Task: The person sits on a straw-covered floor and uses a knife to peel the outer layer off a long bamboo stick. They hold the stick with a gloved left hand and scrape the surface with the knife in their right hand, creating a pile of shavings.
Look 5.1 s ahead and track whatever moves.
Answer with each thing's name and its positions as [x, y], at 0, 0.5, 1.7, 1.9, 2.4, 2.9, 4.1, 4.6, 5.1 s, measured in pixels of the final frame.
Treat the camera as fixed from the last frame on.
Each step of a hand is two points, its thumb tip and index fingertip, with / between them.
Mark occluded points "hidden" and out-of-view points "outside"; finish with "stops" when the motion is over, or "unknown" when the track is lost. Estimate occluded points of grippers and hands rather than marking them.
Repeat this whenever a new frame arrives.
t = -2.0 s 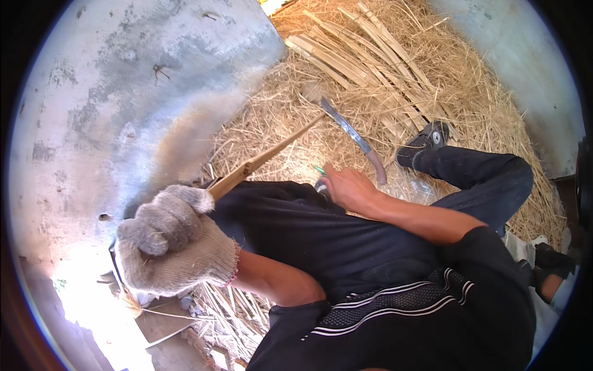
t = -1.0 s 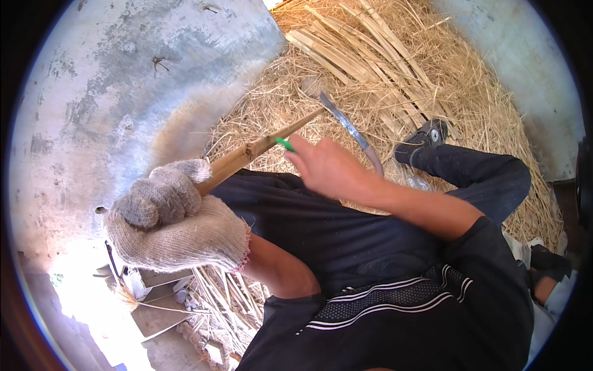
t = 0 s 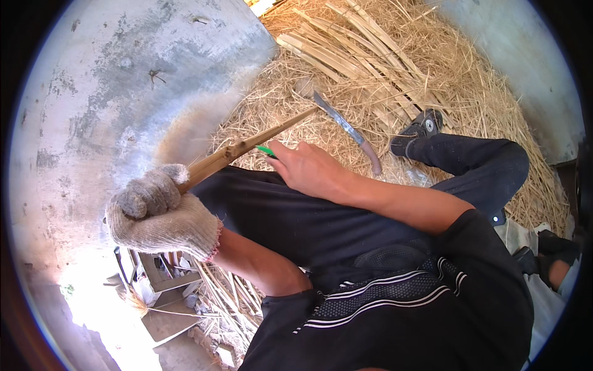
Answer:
long bamboo stick: [241, 148] [245, 134] [238, 143] [238, 143] [231, 152] [237, 148] [245, 150] [241, 141] [241, 145]
green-handled knife: [265, 150] [321, 129] [267, 145] [288, 135] [260, 149] [260, 162] [284, 141] [307, 127] [264, 152]
left hand: [120, 199]/[141, 219] [122, 189]/[144, 215] [115, 197]/[141, 217] [117, 196]/[139, 216] [115, 206]/[136, 226] [124, 205]/[145, 229] [128, 210]/[156, 227] [116, 197]/[137, 217] [124, 198]/[140, 221]
right hand: [286, 155]/[291, 150] [313, 139]/[318, 136] [280, 155]/[287, 149] [288, 148]/[295, 142] [273, 157]/[278, 151] [269, 167]/[281, 160] [284, 148]/[294, 143] [306, 143]/[312, 136] [282, 153]/[288, 146]

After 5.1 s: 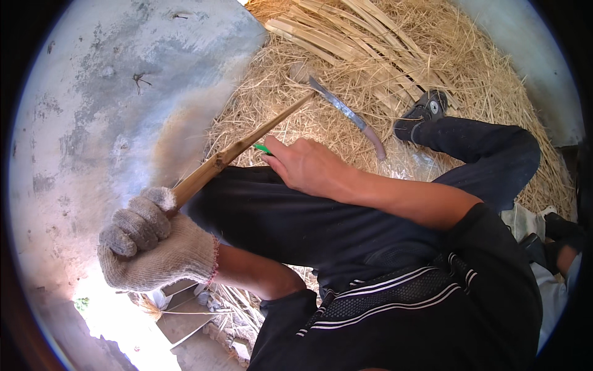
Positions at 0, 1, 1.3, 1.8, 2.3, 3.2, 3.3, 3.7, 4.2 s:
long bamboo stick: [232, 153] [224, 147] [225, 150] [225, 154] [231, 147] [191, 162] [187, 167] [189, 169] [200, 167]
green-handled knife: [262, 148] [276, 131] [276, 133] [279, 128] [283, 125] [277, 136] [268, 149] [268, 152] [278, 136]
left hand: [112, 232]/[134, 253] [92, 235]/[120, 223] [96, 232]/[125, 234] [100, 228]/[133, 247] [101, 223]/[129, 244] [102, 231]/[133, 244] [103, 236]/[134, 248] [107, 246]/[143, 259] [107, 236]/[142, 252]
right hand: [282, 148]/[288, 140] [276, 143]/[282, 135] [277, 146]/[283, 137] [286, 140]/[290, 129] [285, 138]/[289, 130] [277, 147]/[287, 141] [270, 157]/[280, 150] [273, 161]/[283, 152] [278, 145]/[288, 138]

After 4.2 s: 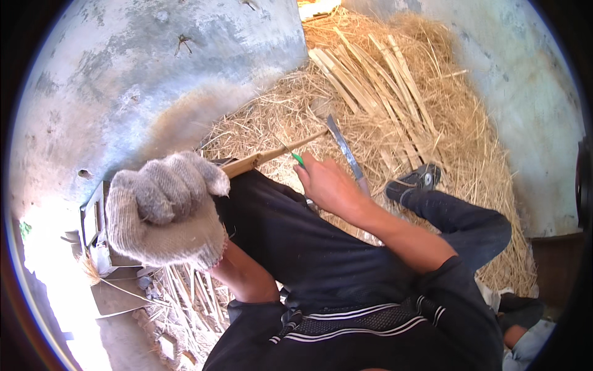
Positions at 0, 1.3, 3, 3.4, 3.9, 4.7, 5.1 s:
long bamboo stick: [265, 158] [255, 154] [273, 156] [259, 154] [266, 148] [297, 159] [317, 147]
green-handled knife: [297, 159] [364, 156] [279, 164] [271, 156] [265, 148] [287, 157] [337, 147]
left hand: [121, 181]/[156, 216] [117, 166]/[142, 197] [123, 167]/[146, 203] [111, 158]/[139, 190] [119, 154]/[145, 187] [134, 141]/[177, 174] [151, 134]/[182, 189]
right hand: [296, 167]/[304, 164] [359, 161]/[362, 161] [277, 176]/[286, 169] [271, 172]/[283, 167] [265, 164]/[273, 159] [296, 175]/[302, 170] [334, 160]/[337, 157]

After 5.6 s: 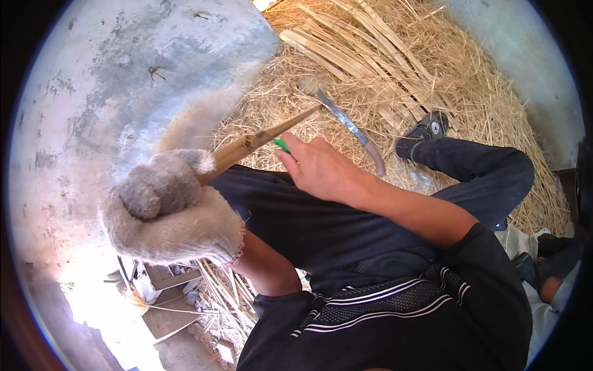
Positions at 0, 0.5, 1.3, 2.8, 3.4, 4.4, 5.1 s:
long bamboo stick: [256, 140] [253, 137] [247, 145] [254, 146] [242, 148] [263, 145] [278, 135]
green-handled knife: [280, 144] [303, 128] [287, 147] [306, 130] [292, 125] [292, 145] [326, 132]
left hand: [120, 194]/[156, 223] [117, 188]/[148, 214] [121, 207]/[152, 227] [123, 196]/[151, 221] [117, 187]/[138, 212] [139, 218]/[168, 230] [136, 176]/[163, 200]
right hand: [291, 150]/[301, 146] [303, 137]/[307, 129] [288, 155]/[298, 151] [309, 136]/[312, 130] [290, 132]/[296, 135] [290, 151]/[302, 148] [320, 140]/[327, 142]

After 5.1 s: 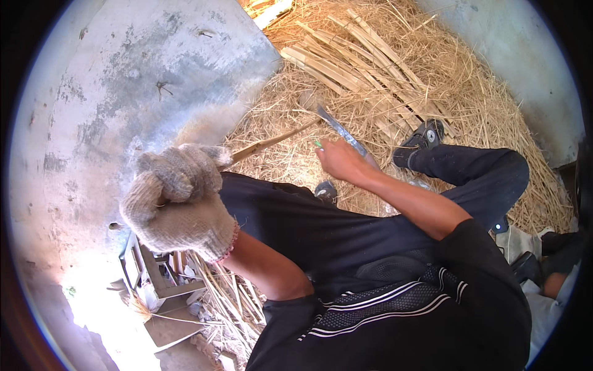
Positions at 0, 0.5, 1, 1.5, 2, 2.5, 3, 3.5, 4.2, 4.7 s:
long bamboo stick: [263, 145] [244, 143] [236, 132] [236, 97] [245, 131] [242, 136] [234, 139] [234, 135] [238, 140] [245, 133]
green-handled knife: [318, 145] [274, 147] [279, 139] [338, 140] [282, 145] [283, 145] [266, 138] [265, 147] [265, 148] [294, 136]
left hand: [146, 178]/[167, 199] [130, 170]/[147, 193] [123, 167]/[139, 191] [123, 103]/[134, 131] [127, 151]/[146, 181] [126, 153]/[146, 178] [119, 156]/[140, 181] [121, 164]/[140, 189] [126, 170]/[147, 185] [132, 155]/[155, 168]
right hand: [312, 152]/[319, 154] [280, 152]/[288, 146] [283, 147]/[287, 142] [341, 147]/[342, 145] [285, 155]/[292, 149] [281, 157]/[288, 152] [279, 147]/[285, 144] [268, 154]/[278, 153] [286, 157]/[287, 151] [299, 148]/[302, 145]

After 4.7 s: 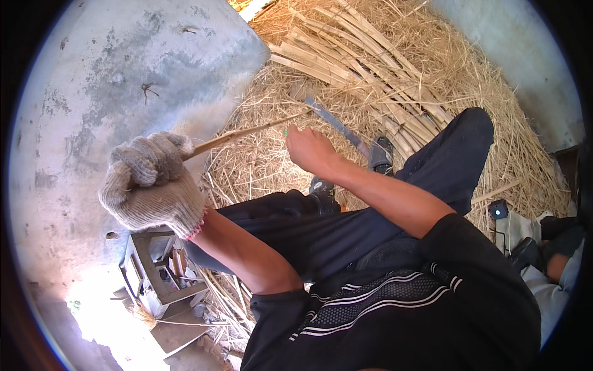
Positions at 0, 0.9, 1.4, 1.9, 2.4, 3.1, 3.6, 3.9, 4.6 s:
long bamboo stick: [237, 134] [259, 160] [258, 174] [263, 171] [236, 159] [247, 113] [215, 115] [214, 124] [211, 97]
green-handled knife: [287, 132] [290, 167] [298, 151] [299, 154] [288, 134] [280, 127] [274, 121] [276, 120] [349, 174]
left hand: [117, 171]/[143, 181] [185, 260]/[200, 256] [187, 269]/[205, 263] [183, 265]/[203, 258] [140, 188]/[150, 201] [135, 100]/[163, 115] [105, 111]/[126, 127] [105, 122]/[125, 136] [101, 80]/[112, 93]
right hand: [294, 144]/[297, 140] [289, 176]/[300, 172] [298, 161]/[303, 155] [298, 163]/[305, 156] [289, 137]/[295, 138] [340, 131]/[341, 127] [276, 128]/[282, 123] [283, 125]/[290, 125] [336, 154]/[342, 151]

